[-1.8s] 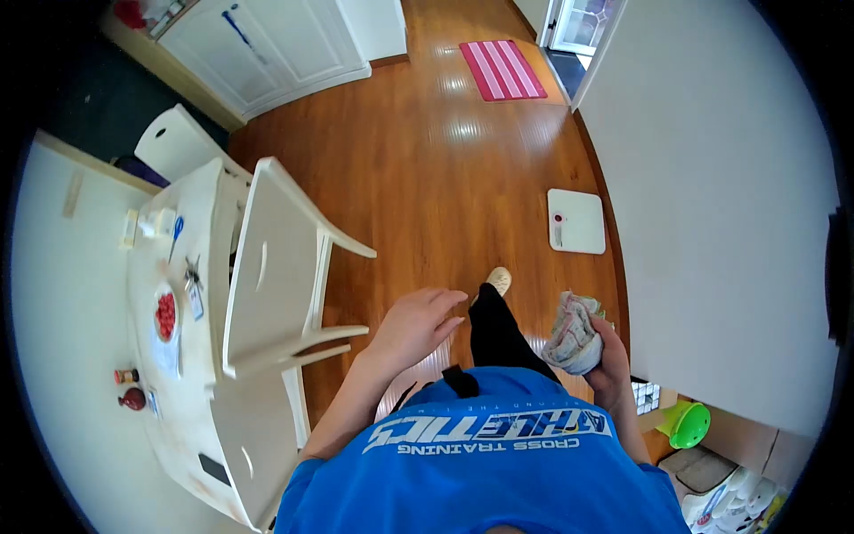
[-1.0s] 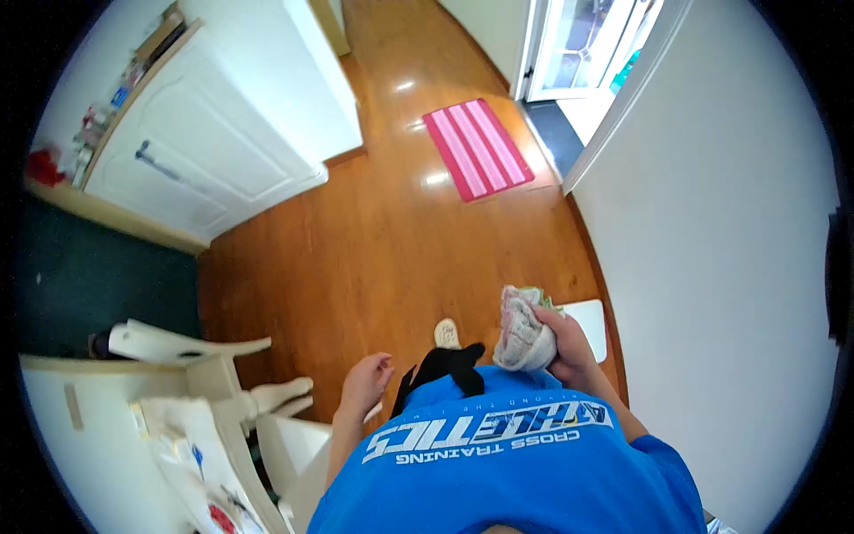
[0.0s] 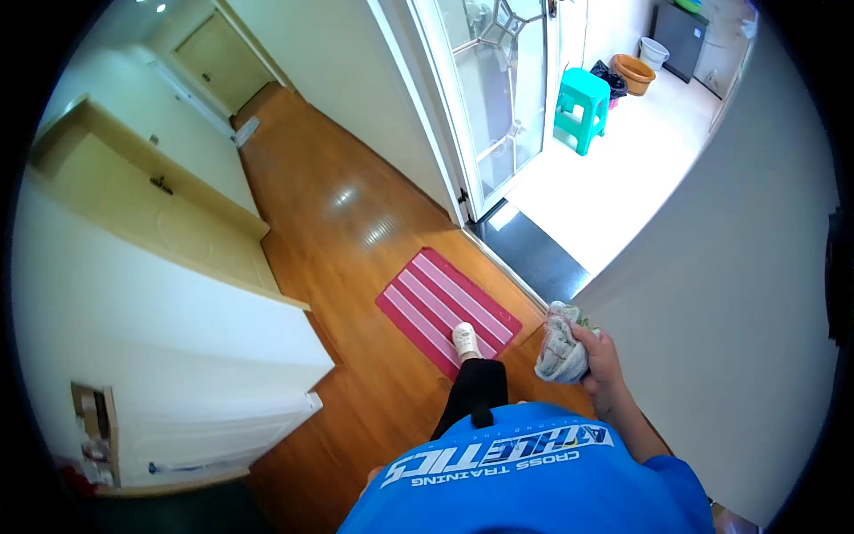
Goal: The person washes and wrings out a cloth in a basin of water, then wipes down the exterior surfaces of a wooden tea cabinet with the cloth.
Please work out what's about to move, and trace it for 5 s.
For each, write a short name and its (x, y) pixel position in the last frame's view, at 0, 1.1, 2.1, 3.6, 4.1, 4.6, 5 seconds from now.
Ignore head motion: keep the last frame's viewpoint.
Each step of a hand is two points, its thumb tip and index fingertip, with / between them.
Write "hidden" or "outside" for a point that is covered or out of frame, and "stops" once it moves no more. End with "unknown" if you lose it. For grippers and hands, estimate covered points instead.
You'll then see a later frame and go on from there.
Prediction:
white cloth with green and pink trim: (563, 347) (577, 119) (651, 99) (667, 52) (659, 45) (659, 45) (668, 47)
left hand: (396, 467)/(393, 469) (430, 223)/(428, 221) (562, 95)/(560, 96) (584, 17)/(582, 18) (584, 17)/(583, 18) (583, 17)/(582, 18) (599, 36)/(597, 36)
right hand: (575, 325)/(565, 321) (583, 111)/(580, 117) (659, 97)/(656, 101) (670, 49)/(669, 54) (661, 42)/(660, 47) (661, 43)/(660, 48) (670, 45)/(669, 50)

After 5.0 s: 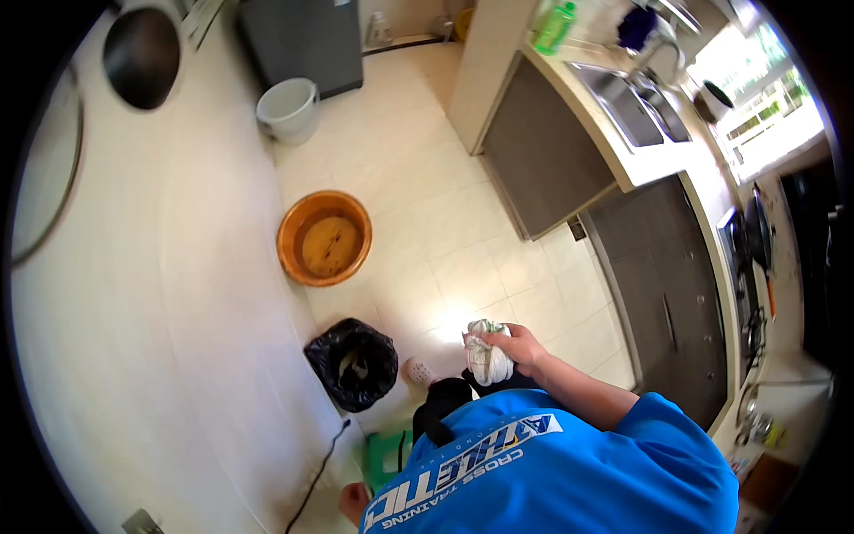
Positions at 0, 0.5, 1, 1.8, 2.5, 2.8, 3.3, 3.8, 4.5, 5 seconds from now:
white cloth with green and pink trim: (487, 352) (590, 314) (650, 250) (600, 100) (652, 197) (658, 241) (682, 360) (693, 449) outside outside
left hand: (359, 485)/(357, 487) (473, 347)/(461, 334) (643, 266)/(634, 238) (604, 115)/(602, 104) (643, 192)/(652, 193) (650, 238)/(659, 237) (677, 356)/(684, 357) (693, 443)/(695, 446) outside outside
right hand: (484, 336)/(480, 335) (598, 296)/(585, 299) (672, 254)/(656, 244) (663, 230)/(657, 229) (664, 251)/(660, 249) (663, 305)/(659, 303) (652, 424)/(649, 419) (665, 483)/(663, 478) outside outside

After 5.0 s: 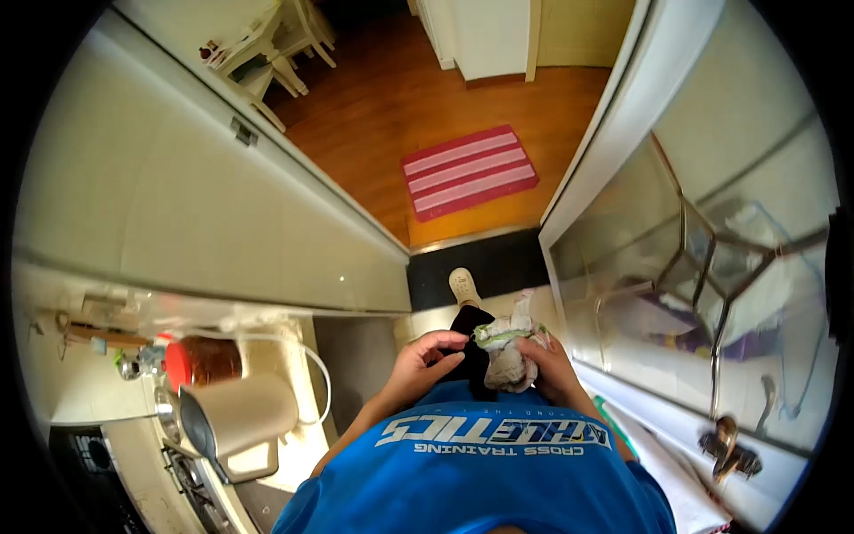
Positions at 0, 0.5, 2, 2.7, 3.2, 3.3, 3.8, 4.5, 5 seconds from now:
white cloth with green and pink trim: (510, 350) (486, 141) (362, 22) (281, 38) (237, 64) (225, 70) (184, 106) (161, 133) (145, 148)
left hand: (461, 360)/(465, 341) (424, 133)/(427, 130) (331, 46)/(329, 51) (279, 45)/(277, 48) (248, 66)/(248, 70) (237, 72)/(235, 78) (192, 97)/(178, 116) (164, 126)/(159, 139) (149, 143)/(146, 151)
right hand: (520, 342)/(513, 328) (492, 129)/(490, 132) (360, 16)/(359, 21) (279, 34)/(278, 41) (236, 60)/(235, 67) (224, 67)/(222, 74) (187, 96)/(186, 108) (161, 122)/(161, 127) (144, 142)/(146, 147)

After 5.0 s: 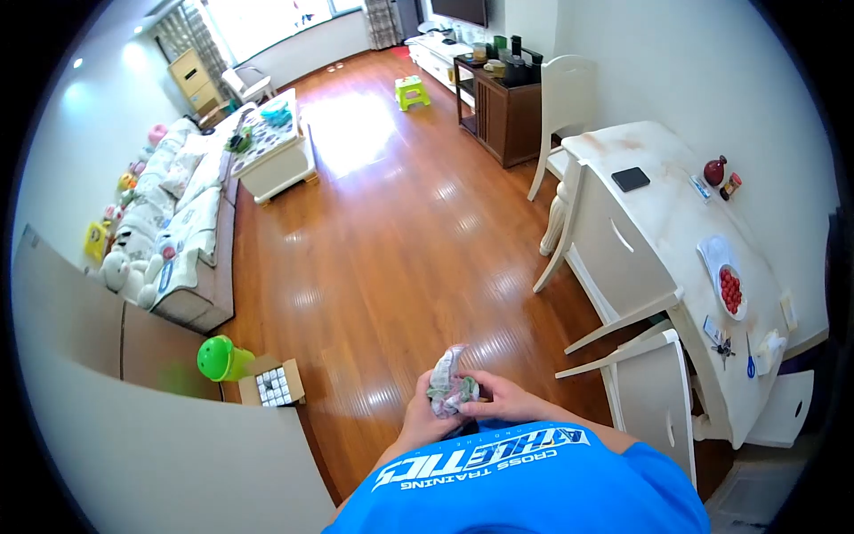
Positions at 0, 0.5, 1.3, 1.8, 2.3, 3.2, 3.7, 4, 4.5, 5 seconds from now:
white cloth with green and pink trim: (450, 386) (456, 260) (423, 139) (447, 103) (511, 72) (561, 72) (577, 82) (544, 96) (533, 91) (555, 79)
white wooden dining chair: (562, 120) (562, 120) (562, 120) (562, 120) (562, 120) (593, 140) (614, 162) (603, 179) stops
left hand: (468, 411)/(442, 372) (469, 286)/(444, 243) (429, 139)/(415, 139) (442, 105)/(442, 105) (467, 71)/(463, 73) (477, 59)/(479, 63) (474, 62)/(475, 66) (494, 79)/(494, 80) (508, 93)/(513, 87) (508, 93)/(513, 87)
right hand: (463, 408)/(455, 375) (457, 268)/(453, 260) (438, 130)/(442, 123) (442, 102)/(449, 103) (509, 69)/(513, 71) (563, 66)/(568, 72) (577, 77)/(582, 82) (544, 92)/(551, 98) (533, 89)/(541, 94) (554, 83)/(559, 80)

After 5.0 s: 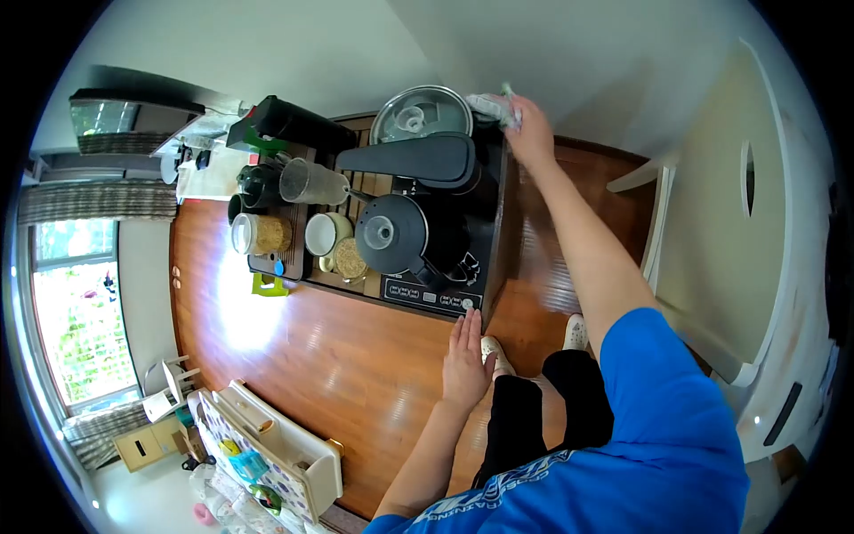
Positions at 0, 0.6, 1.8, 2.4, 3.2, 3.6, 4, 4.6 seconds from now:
white cloth with green and pink trim: (495, 109) (522, 104) (522, 159) (517, 143) (523, 176) (518, 205) (510, 268) (506, 258)
left hand: (492, 353)/(477, 315) (492, 307)/(496, 281) (484, 308)/(493, 291) (482, 310)/(494, 293) (490, 314)/(494, 294) (490, 313)/(489, 296) (489, 312)/(490, 296) (478, 312)/(490, 297)
right hand: (506, 124)/(508, 100) (519, 115)/(532, 104) (515, 158)/(522, 149) (518, 135)/(518, 118) (527, 168)/(528, 161) (517, 196)/(518, 192) (512, 264)/(511, 256) (503, 255)/(508, 247)

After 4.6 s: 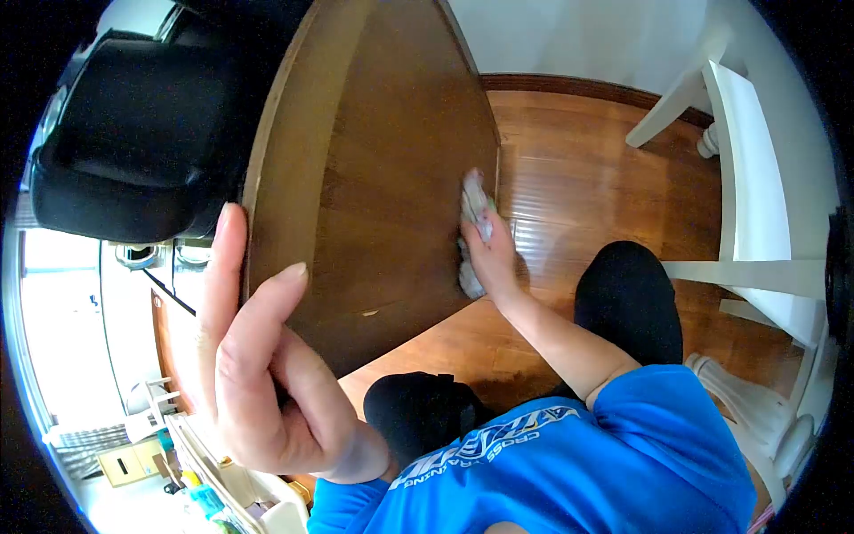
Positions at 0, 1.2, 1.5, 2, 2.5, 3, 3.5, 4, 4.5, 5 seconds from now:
white cloth with green and pink trim: (474, 232) (436, 55) (323, 140) (416, 283) (392, 327) (488, 316) (476, 319) (496, 249) (491, 129) outside
left hand: (257, 329)/(279, 267) (258, 328)/(269, 277) (273, 480)/(167, 266) outside/(135, 292) outside/(92, 328) outside/(68, 343) outside/(91, 324) outside/(118, 317) outside/(150, 343) (409, 474)/(235, 285)
right hand: (465, 226)/(477, 214) (420, 29)/(429, 15) (362, 221)/(327, 117) (440, 316)/(420, 297) (404, 368)/(388, 361) (479, 286)/(486, 281) (479, 287)/(484, 292) (497, 221)/(500, 225) (488, 107)/(490, 91) outside

